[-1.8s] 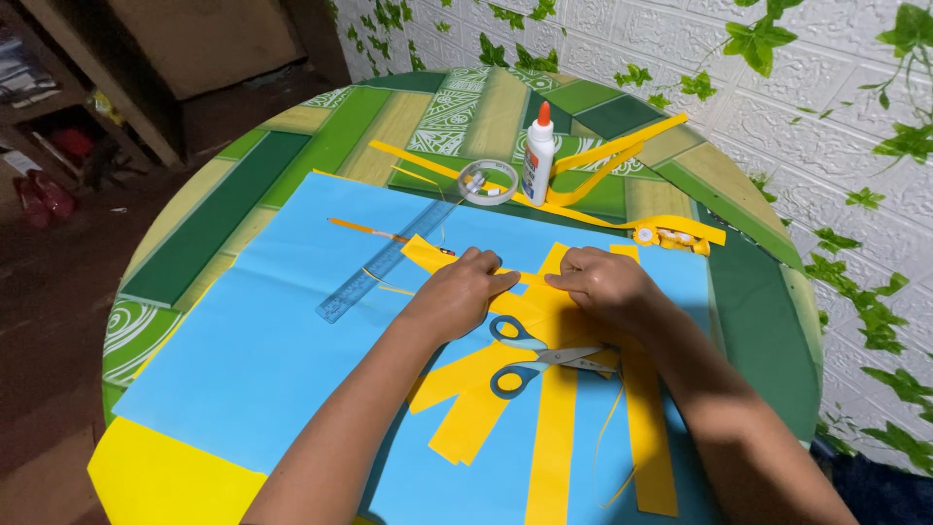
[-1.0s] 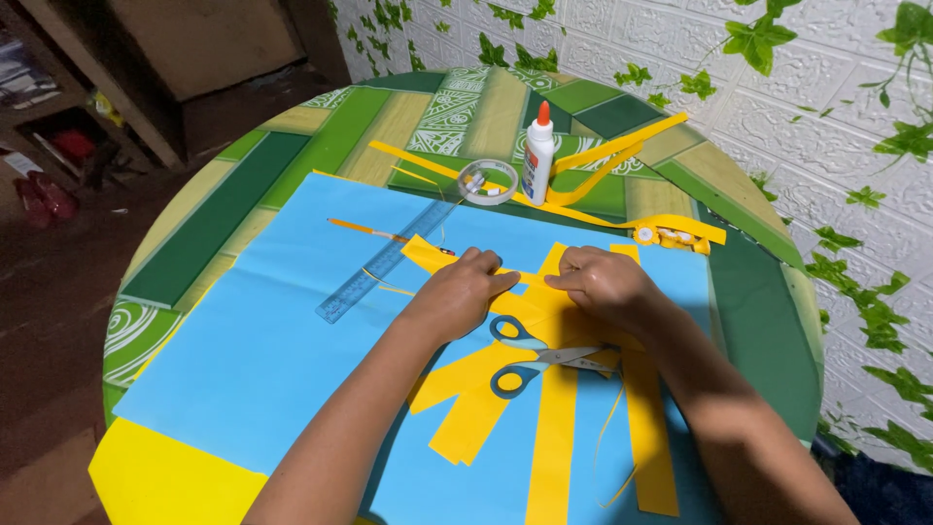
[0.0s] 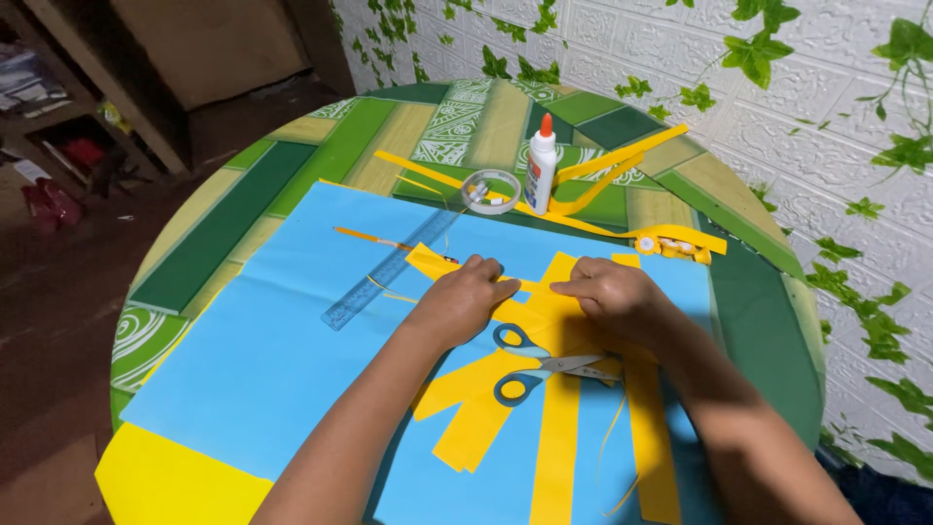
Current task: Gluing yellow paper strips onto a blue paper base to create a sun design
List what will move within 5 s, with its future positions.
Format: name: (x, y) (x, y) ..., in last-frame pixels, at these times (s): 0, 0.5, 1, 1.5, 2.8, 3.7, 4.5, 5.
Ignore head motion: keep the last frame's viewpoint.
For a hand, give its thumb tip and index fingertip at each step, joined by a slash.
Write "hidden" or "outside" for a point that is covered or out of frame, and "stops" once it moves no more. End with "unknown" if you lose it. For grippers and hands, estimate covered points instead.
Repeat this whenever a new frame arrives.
left hand: (490, 296)/(516, 284) (512, 292)/(528, 288) (509, 296)/(527, 289) (507, 296)/(529, 288) (505, 297)/(528, 290) (506, 297)/(527, 291) (504, 289)/(525, 283) (509, 296)/(526, 292)
right hand: (581, 288)/(554, 282) (550, 289)/(541, 285) (559, 285)/(563, 292) (588, 289)/(574, 287) (571, 286)/(556, 293) (573, 290)/(556, 296) (557, 290)/(537, 293) (560, 286)/(550, 289)

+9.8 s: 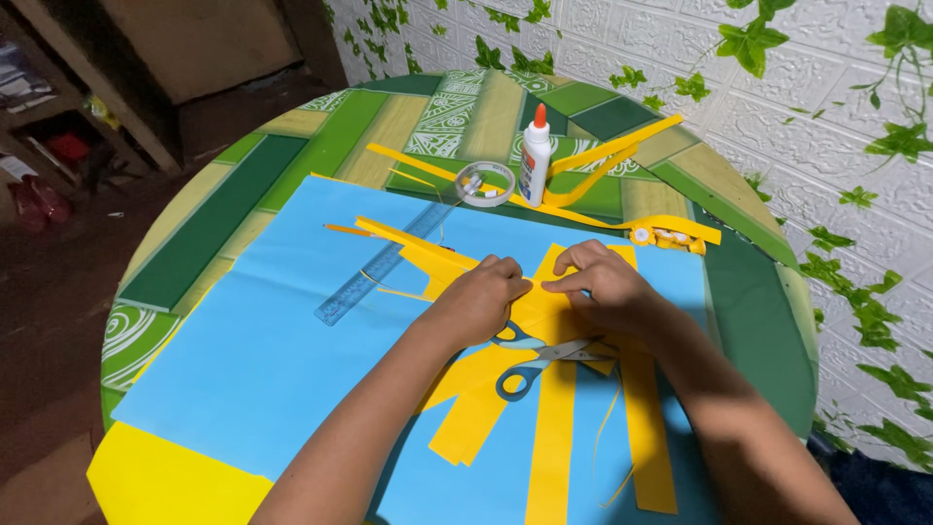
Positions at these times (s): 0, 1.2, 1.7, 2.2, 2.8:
left hand: (510, 292)/(528, 291) (510, 295)/(538, 288) (508, 298)/(540, 289) (506, 298)/(541, 291) (511, 272)/(516, 261)
right hand: (569, 289)/(546, 290) (562, 294)/(556, 292) (573, 291)/(560, 293) (554, 295)/(553, 293) (548, 283)/(547, 280)

